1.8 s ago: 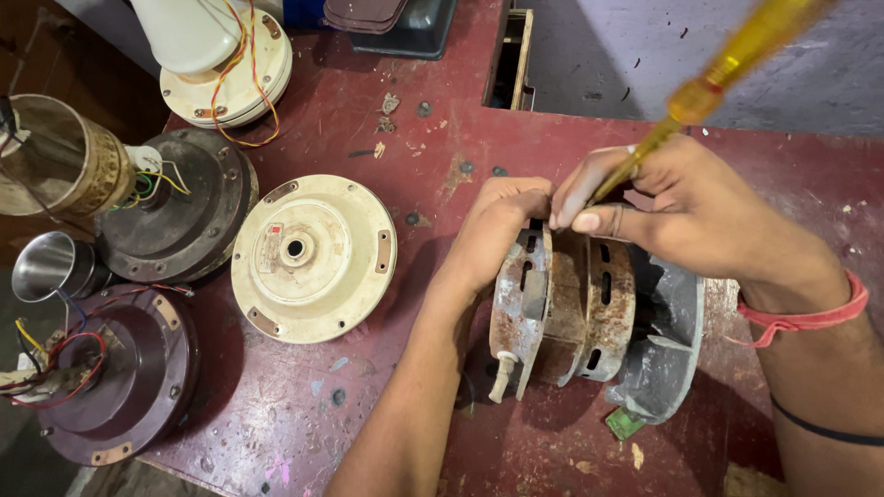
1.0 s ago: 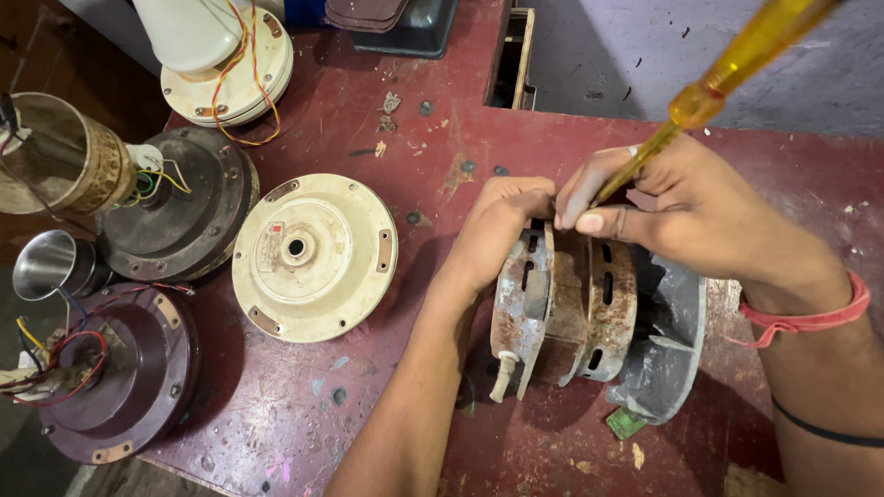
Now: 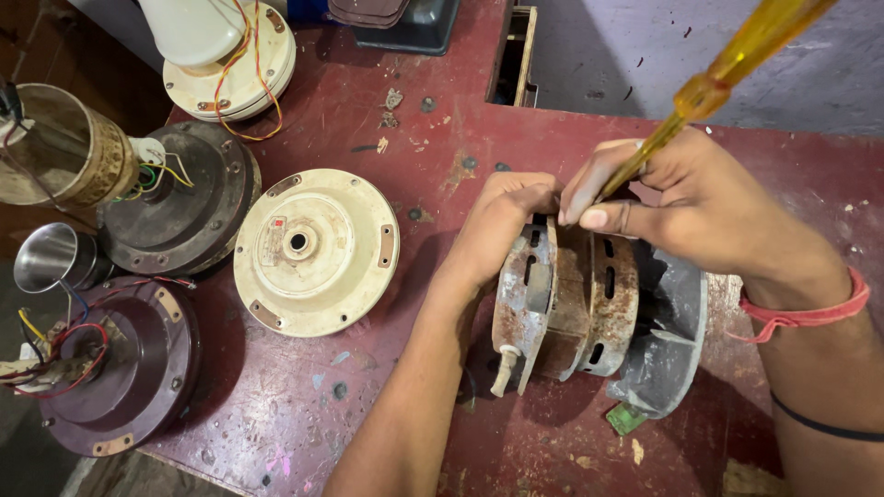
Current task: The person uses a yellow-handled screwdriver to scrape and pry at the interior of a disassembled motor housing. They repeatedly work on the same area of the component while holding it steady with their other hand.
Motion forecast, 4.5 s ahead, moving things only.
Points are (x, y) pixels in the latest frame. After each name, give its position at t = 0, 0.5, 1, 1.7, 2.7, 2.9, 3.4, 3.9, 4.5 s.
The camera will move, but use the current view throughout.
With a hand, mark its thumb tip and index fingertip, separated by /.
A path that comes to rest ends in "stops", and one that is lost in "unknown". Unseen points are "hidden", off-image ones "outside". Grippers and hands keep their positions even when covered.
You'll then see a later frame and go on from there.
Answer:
yellow-handled screwdriver: (684, 116) (676, 110) (675, 115) (649, 86) (681, 112) (657, 84) (650, 88) (676, 107) (663, 92)

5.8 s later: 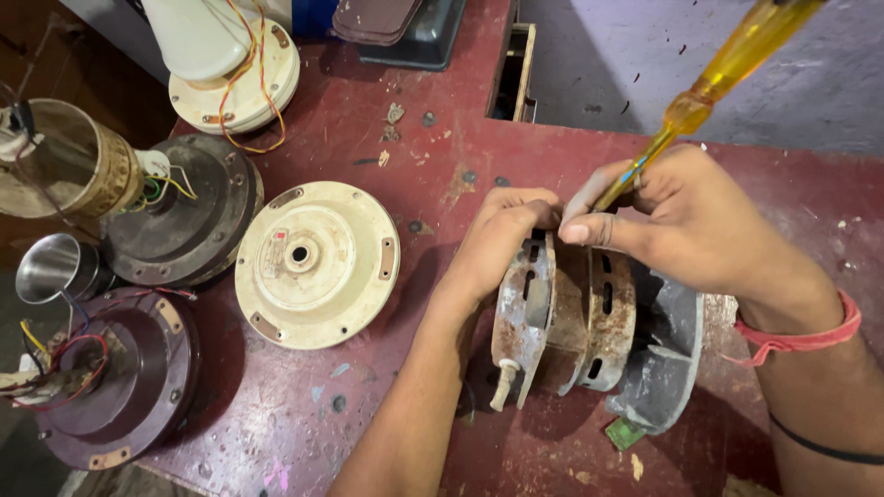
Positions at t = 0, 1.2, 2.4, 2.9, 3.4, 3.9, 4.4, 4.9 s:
yellow-handled screwdriver: (673, 130) (632, 108) (629, 117) (619, 118) (624, 114) (626, 109) (617, 113) (617, 111)
right hand: (574, 233)/(572, 231) (579, 201)/(576, 193) (577, 209)/(585, 193) (578, 209)/(581, 194) stops

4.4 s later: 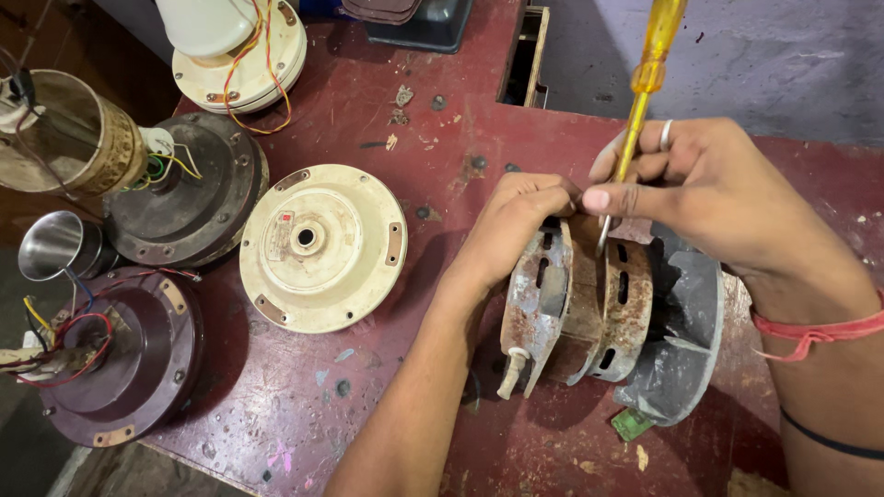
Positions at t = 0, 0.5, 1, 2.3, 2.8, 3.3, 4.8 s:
yellow-handled screwdriver: (642, 94) (643, 92) (646, 94) (640, 97) (633, 100) (639, 100) (627, 107)
left hand: (565, 197)/(561, 225) (564, 200)/(565, 225) (567, 197)/(574, 225) (571, 196)/(572, 225) (567, 201)/(580, 219) (566, 204)/(589, 216) (572, 204)/(570, 228)
right hand: (595, 198)/(594, 180) (594, 196)/(595, 179) (598, 197)/(597, 175) (595, 197)/(589, 175) (593, 205)/(585, 180) (598, 210)/(596, 189) (595, 218)/(591, 199)

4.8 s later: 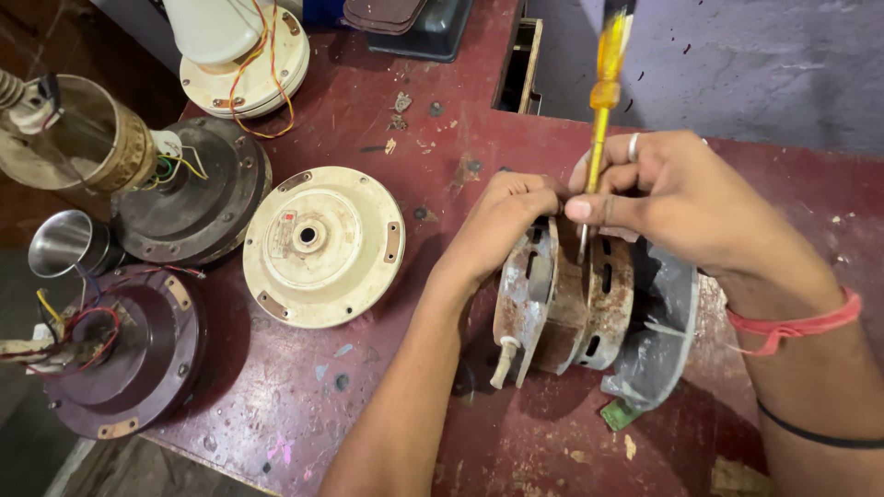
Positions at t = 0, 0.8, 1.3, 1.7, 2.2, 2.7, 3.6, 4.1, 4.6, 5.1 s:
yellow-handled screwdriver: (602, 110) (601, 91) (630, 107) (630, 93) (594, 104) (610, 108) (585, 114) (596, 114) (592, 113) (599, 110)
rusty motor housing with grey impeller: (586, 300) (601, 287) (572, 291) (572, 287) (586, 292) stops
left hand: (558, 199)/(557, 221) (558, 190)/(552, 219) (562, 190)/(577, 199) (554, 191)/(570, 202) (560, 196)/(555, 228) (556, 203)/(574, 208) (551, 196)/(569, 214) (553, 199)/(574, 210) (554, 198)/(571, 216) (556, 201)/(572, 219)
right hand: (577, 211)/(574, 194) (577, 199)/(578, 186) (581, 198)/(581, 189) (577, 194)/(580, 186) (568, 204)/(571, 196) (571, 192)/(575, 191) (563, 203)/(568, 201) (567, 199)/(572, 194) stops

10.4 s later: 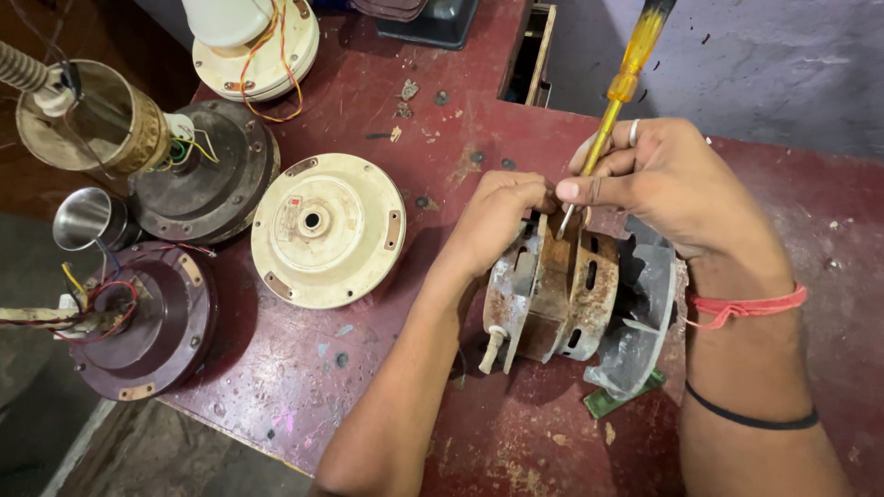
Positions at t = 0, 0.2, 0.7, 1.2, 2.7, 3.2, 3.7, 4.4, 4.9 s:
yellow-handled screwdriver: (616, 102) (633, 101) (633, 107) (625, 112) (640, 105) (639, 108) (625, 108) (632, 103) (630, 111)
right hand: (567, 190)/(575, 170) (569, 190)/(578, 174) (562, 195)/(574, 182) (563, 200)/(571, 185) (559, 195)/(571, 182) (563, 197)/(574, 189) (562, 194)/(561, 188) (565, 191)/(558, 189) (568, 196)/(568, 190)

